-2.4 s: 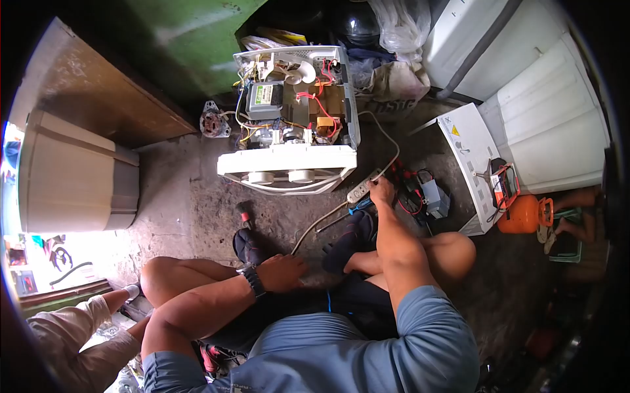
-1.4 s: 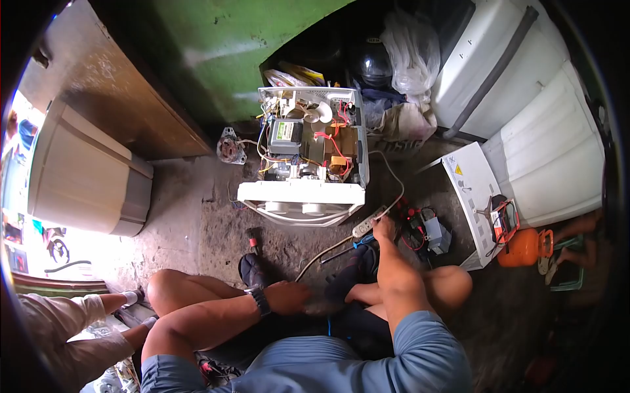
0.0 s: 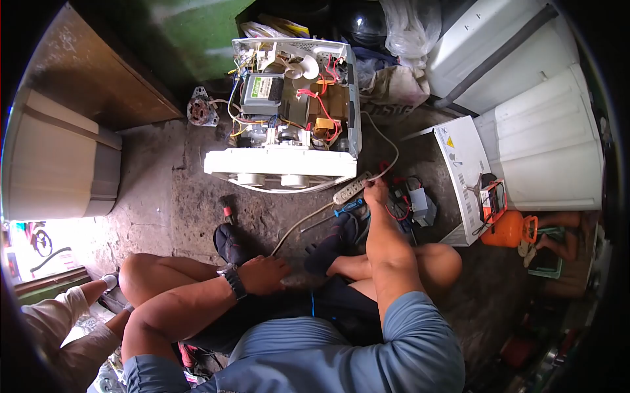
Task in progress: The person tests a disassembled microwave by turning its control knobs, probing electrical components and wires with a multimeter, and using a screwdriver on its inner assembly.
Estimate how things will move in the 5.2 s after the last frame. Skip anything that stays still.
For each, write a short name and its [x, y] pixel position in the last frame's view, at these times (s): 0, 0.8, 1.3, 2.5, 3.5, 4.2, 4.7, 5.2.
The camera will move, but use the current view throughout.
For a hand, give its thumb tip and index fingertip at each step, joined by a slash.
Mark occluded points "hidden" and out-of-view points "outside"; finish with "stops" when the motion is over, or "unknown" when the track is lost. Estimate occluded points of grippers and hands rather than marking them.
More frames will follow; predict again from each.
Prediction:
left hand: [284, 289]/[285, 272] [281, 282]/[283, 267] [237, 266]/[238, 245] [103, 325]/[88, 324] [130, 293]/[121, 289] [220, 296]/[208, 289] [215, 291]/[205, 285] [211, 293]/[202, 287]
right hand: [365, 180]/[371, 180] [355, 184]/[366, 176] [356, 190]/[363, 187] [353, 191]/[356, 186] stops

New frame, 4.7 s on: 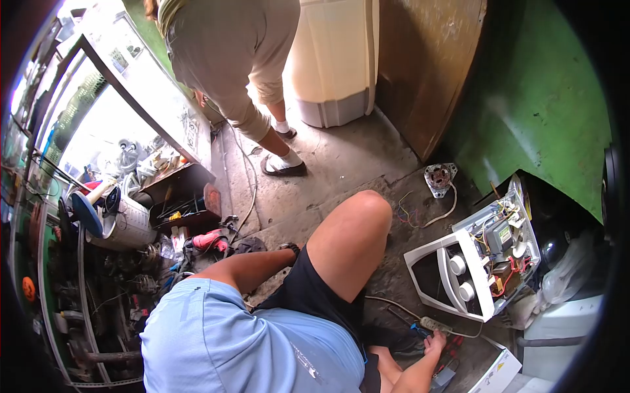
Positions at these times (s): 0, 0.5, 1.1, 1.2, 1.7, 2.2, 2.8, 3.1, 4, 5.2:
left hand: [322, 266]/[318, 253] [318, 263]/[315, 251] [330, 189]/[330, 184] [343, 164]/[346, 160] [448, 279]/[444, 284] [449, 271]/[447, 271] stops
right hand: [437, 329]/[439, 329] [437, 328]/[439, 329] [434, 329]/[435, 329] [435, 328]/[435, 329] [459, 303]/[448, 298] [472, 295]/[456, 288] stops

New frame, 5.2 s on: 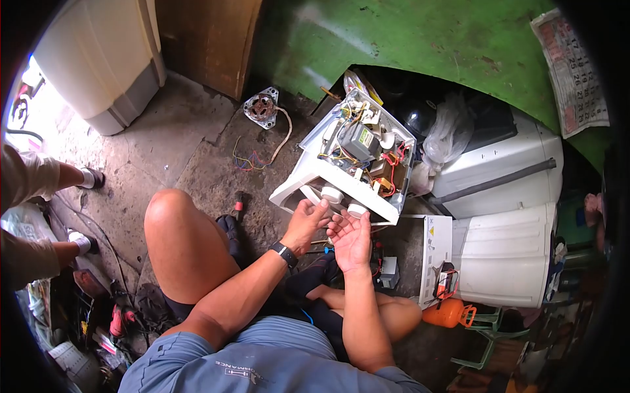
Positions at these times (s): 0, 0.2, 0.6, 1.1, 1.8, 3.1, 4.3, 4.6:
left hand: [325, 200]/[322, 200] [324, 202]/[307, 196] [333, 205]/[320, 198] [333, 198]/[332, 201] [328, 200]/[328, 206] [327, 206]/[324, 213] [328, 235]/[322, 239] [323, 239]/[319, 243]
right hand: [369, 214]/[343, 213] [372, 216]/[344, 214] [371, 217]/[345, 215] [364, 213]/[343, 211] [369, 217]/[345, 213] [339, 245]/[341, 250] [353, 236]/[356, 234] [352, 238]/[357, 235]

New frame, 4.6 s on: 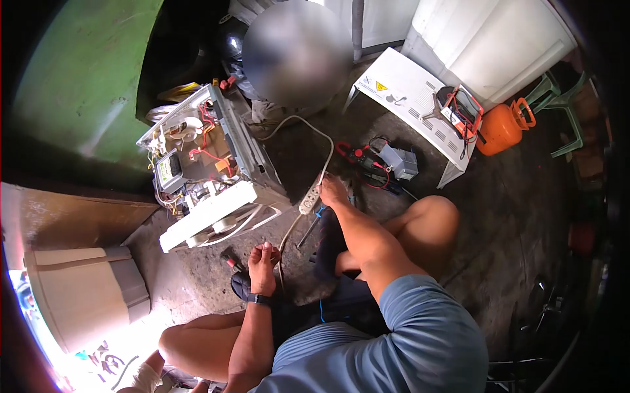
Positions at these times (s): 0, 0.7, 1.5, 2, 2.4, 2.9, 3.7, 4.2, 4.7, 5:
red and black clamp multimeter: [364, 162] [360, 158] [342, 203] [326, 228] [310, 229] [291, 249] stops
small grey metal box: [400, 162] [400, 162] [400, 162] [390, 154] [399, 165] [412, 157] stops
red test probe with lead: hidden hidden [364, 144] [364, 144] [364, 144] [364, 144] [364, 144] [364, 167] [354, 161] [318, 189]
black test probe with lead: hidden hidden hidden [368, 165] [368, 165] [368, 165] hidden hidden hidden [341, 185]
left hand: [266, 244]/[269, 249] [280, 249]/[281, 253] [357, 200]/[370, 203] [337, 228]/[340, 228] [320, 244]/[321, 242] [292, 271]/[290, 260] [289, 260]/[283, 255] [316, 256]/[313, 249] [318, 273]/[315, 265] [322, 257]/[320, 248]
right hand: [318, 187]/[321, 179] [370, 164]/[370, 155] [368, 234]/[368, 209] [389, 164]/[392, 147] [403, 168]/[405, 152] [415, 160]/[420, 144] [373, 157]/[375, 151] [370, 170]/[374, 161] [361, 164]/[368, 154] [362, 187]/[359, 182]

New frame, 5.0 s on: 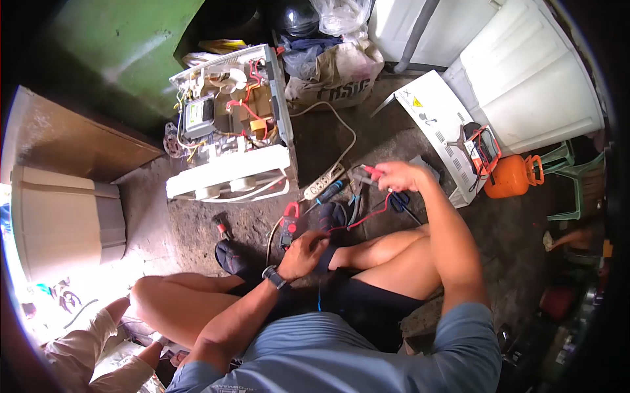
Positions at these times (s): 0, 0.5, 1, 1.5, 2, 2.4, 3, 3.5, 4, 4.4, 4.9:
red test probe with lead: [372, 171] [322, 273] [323, 238] [323, 219] [315, 204] [318, 208] [299, 234] [298, 211] [324, 194] [316, 185] [309, 179]
black test probe with lead: [364, 180] [343, 236] [367, 205] [342, 225] hidden hidden hidden hidden [315, 204] [316, 194] [315, 187]
left hand: [326, 244]/[325, 235] [306, 246]/[314, 243] [276, 262]/[275, 258] [295, 234]/[282, 231] [295, 229]/[285, 225] [294, 228]/[287, 223] [292, 244]/[273, 242] [279, 243]/[273, 234] [316, 209]/[314, 204] [324, 200]/[321, 192] [323, 192]/[320, 185]
right hand: [381, 188]/[377, 183] [345, 234]/[337, 231] [373, 188]/[364, 178] [337, 197]/[337, 194] [330, 199]/[331, 197] [327, 205]/[330, 203] [318, 223]/[317, 217] [305, 207]/[306, 206] [332, 186]/[333, 186] [333, 184]/[334, 180] [331, 184]/[333, 180]

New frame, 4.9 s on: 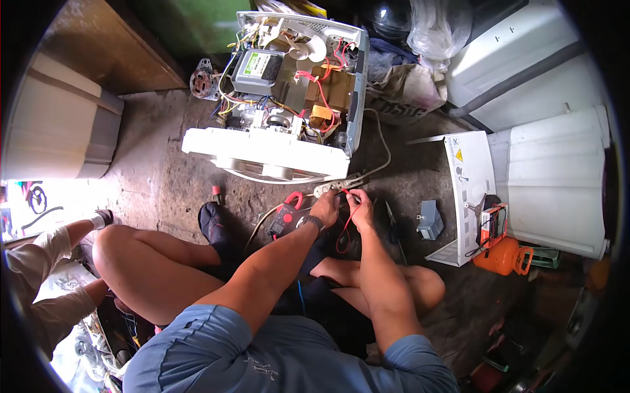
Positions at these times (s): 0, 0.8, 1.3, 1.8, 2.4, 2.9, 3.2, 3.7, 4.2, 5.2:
red test probe with lead: [349, 195] [352, 193] [353, 193] [354, 194] [351, 193] [350, 193] [350, 193] [350, 192] [351, 193] [417, 226]
black test probe with lead: [334, 193] [325, 185] [328, 186] [335, 192] [333, 193] [332, 194] [332, 193] [332, 193] [333, 193] [335, 230]
left hand: [337, 198]/[336, 190] [331, 188]/[327, 183] [334, 186]/[330, 183] [337, 192]/[334, 188] [334, 195]/[332, 188] [332, 197]/[332, 187] [333, 196]/[331, 188] [334, 195]/[332, 187] [335, 195]/[332, 187] [338, 240]/[335, 230]
right hand: [348, 194]/[351, 192] [349, 193]/[352, 191] [351, 193]/[353, 190] [351, 193]/[350, 191] [351, 192]/[351, 190] [349, 193]/[350, 190] [349, 193]/[350, 191] [350, 193]/[350, 190] [350, 192]/[351, 191] [415, 227]/[414, 225]

